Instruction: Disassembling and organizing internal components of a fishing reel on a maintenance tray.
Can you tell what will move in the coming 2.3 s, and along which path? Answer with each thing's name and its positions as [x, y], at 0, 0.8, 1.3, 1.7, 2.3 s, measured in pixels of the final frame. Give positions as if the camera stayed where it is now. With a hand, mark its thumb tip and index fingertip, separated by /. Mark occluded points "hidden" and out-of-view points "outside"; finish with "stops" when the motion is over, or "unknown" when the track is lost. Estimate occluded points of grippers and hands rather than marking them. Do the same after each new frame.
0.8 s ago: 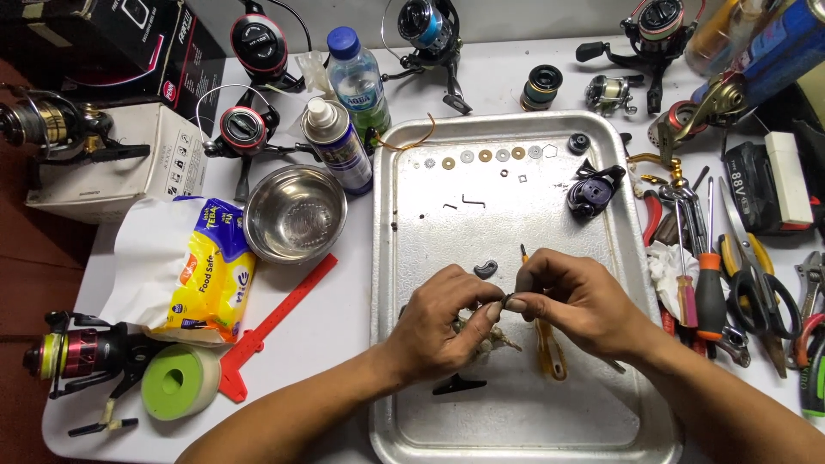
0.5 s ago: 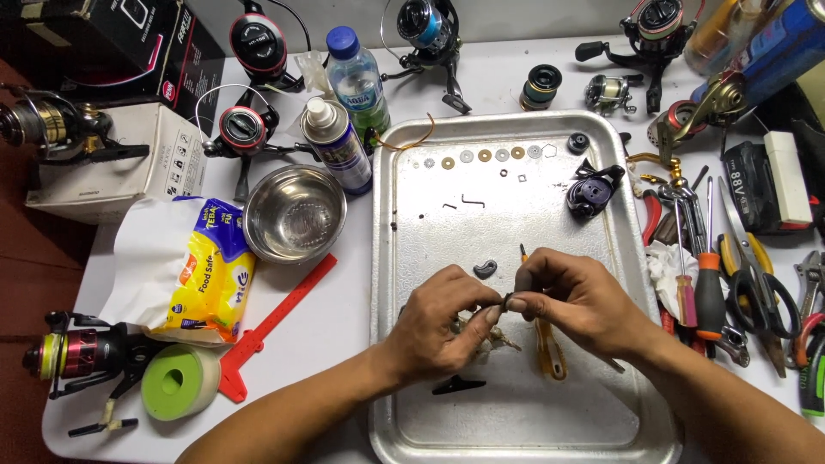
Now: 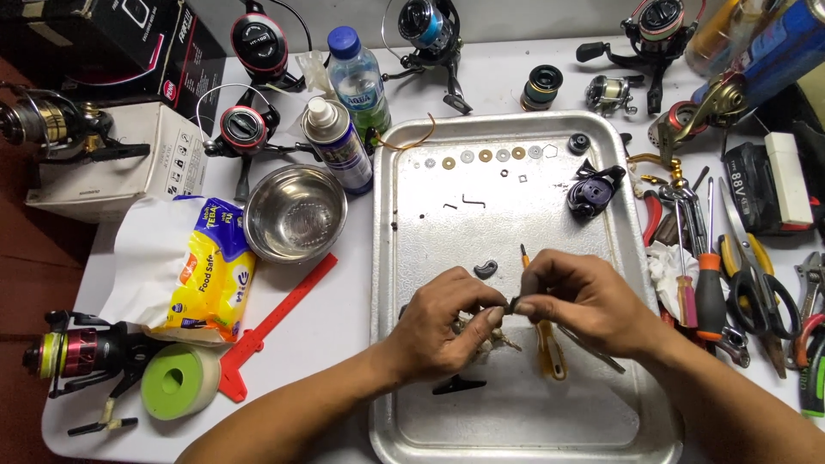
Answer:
right hand: [521, 311]/[524, 304] [510, 325]/[518, 319] [522, 299]/[523, 293] [521, 308]/[521, 302] [528, 296]/[529, 292]

